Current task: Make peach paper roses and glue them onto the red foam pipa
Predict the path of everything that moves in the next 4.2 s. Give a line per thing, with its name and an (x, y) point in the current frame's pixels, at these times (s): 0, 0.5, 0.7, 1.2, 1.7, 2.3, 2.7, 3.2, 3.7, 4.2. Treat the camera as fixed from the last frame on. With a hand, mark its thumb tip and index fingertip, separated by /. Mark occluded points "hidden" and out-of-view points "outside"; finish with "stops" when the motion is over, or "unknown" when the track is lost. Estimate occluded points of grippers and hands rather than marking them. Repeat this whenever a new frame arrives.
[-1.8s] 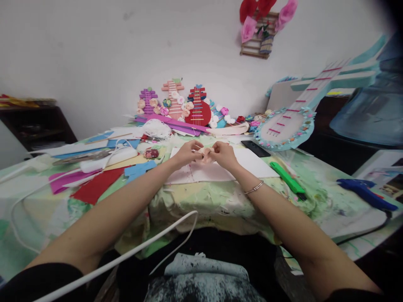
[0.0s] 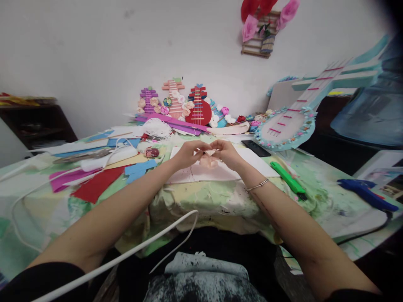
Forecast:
left hand: (202, 153)/(211, 150) (206, 155)/(214, 155) (206, 152)/(211, 151) (206, 150)/(208, 148) (207, 147)/(207, 150) (205, 151)/(207, 150) (206, 152)/(208, 153) (207, 153)/(210, 144) (208, 152)/(206, 142) (207, 152)/(207, 143)
right hand: (214, 156)/(210, 148) (214, 157)/(209, 150) (212, 154)/(210, 148) (214, 152)/(210, 147) (213, 154)/(208, 150) (213, 154)/(208, 150) (212, 155)/(206, 146) (212, 152)/(209, 147) (214, 149)/(208, 145) (206, 150)/(207, 147)

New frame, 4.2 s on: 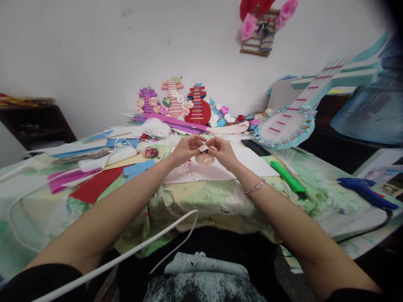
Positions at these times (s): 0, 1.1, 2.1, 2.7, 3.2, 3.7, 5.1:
left hand: (207, 152)/(206, 142) (204, 155)/(206, 144) (207, 150)/(204, 146) (201, 151)/(201, 148) stops

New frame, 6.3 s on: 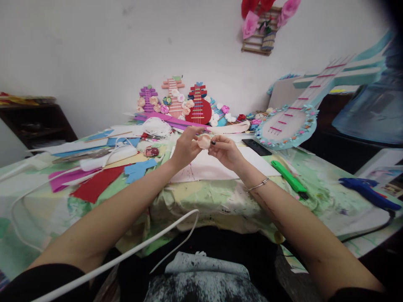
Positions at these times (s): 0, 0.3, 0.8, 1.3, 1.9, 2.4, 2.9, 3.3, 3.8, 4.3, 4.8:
left hand: (205, 143)/(205, 133) (206, 146)/(203, 141) (208, 148)/(204, 145) (207, 148)/(203, 145) (202, 145)/(200, 145) (208, 147)/(206, 146) (206, 150)/(205, 140) (206, 148)/(203, 145) (204, 152)/(204, 147) stops
right hand: (213, 145)/(214, 142) (213, 148)/(210, 137) (208, 145)/(207, 144) (209, 146)/(208, 145) (211, 146)/(208, 144) (213, 145)/(208, 147) (209, 147)/(205, 145) (211, 147)/(207, 145) (207, 147)/(210, 148) (207, 149)/(209, 148) (204, 154)/(208, 150)

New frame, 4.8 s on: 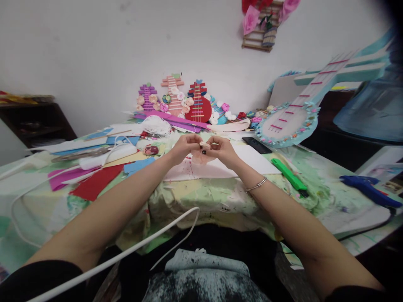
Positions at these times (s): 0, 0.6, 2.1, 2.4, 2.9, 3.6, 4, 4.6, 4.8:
right hand: (204, 152)/(208, 148) (204, 150)/(210, 147) (208, 147)/(213, 145) (206, 147)/(208, 140) (206, 151)/(207, 148) (209, 146)/(208, 147) (209, 145)/(213, 142) (208, 146)/(207, 141) (210, 148)/(207, 142)

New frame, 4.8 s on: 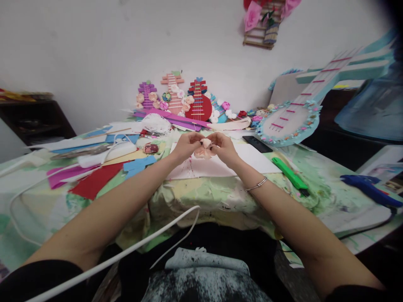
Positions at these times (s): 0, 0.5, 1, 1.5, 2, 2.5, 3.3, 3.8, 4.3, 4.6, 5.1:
left hand: (203, 144)/(205, 140) (203, 144)/(203, 144) (204, 146)/(202, 145) (207, 146)/(202, 142) (201, 146)/(201, 144) (201, 143)/(201, 140) (206, 144)/(202, 141) (206, 145)/(198, 143) (206, 142)/(203, 140) (203, 144)/(200, 140) (207, 145)/(204, 137)

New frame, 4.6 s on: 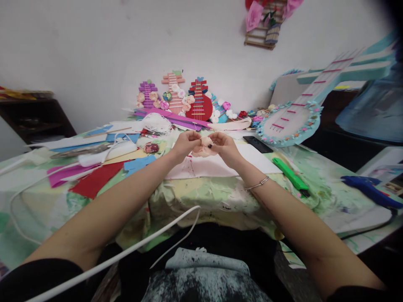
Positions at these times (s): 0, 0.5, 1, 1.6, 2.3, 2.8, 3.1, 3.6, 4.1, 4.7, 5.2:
left hand: (204, 144)/(201, 140) (208, 145)/(205, 137) (205, 146)/(206, 139) (205, 144)/(204, 138) (205, 144)/(205, 137) (205, 145)/(208, 138) (204, 144)/(208, 138) (199, 142)/(206, 134) (202, 142)/(206, 134) (202, 146)/(207, 134) (208, 144)/(208, 137)

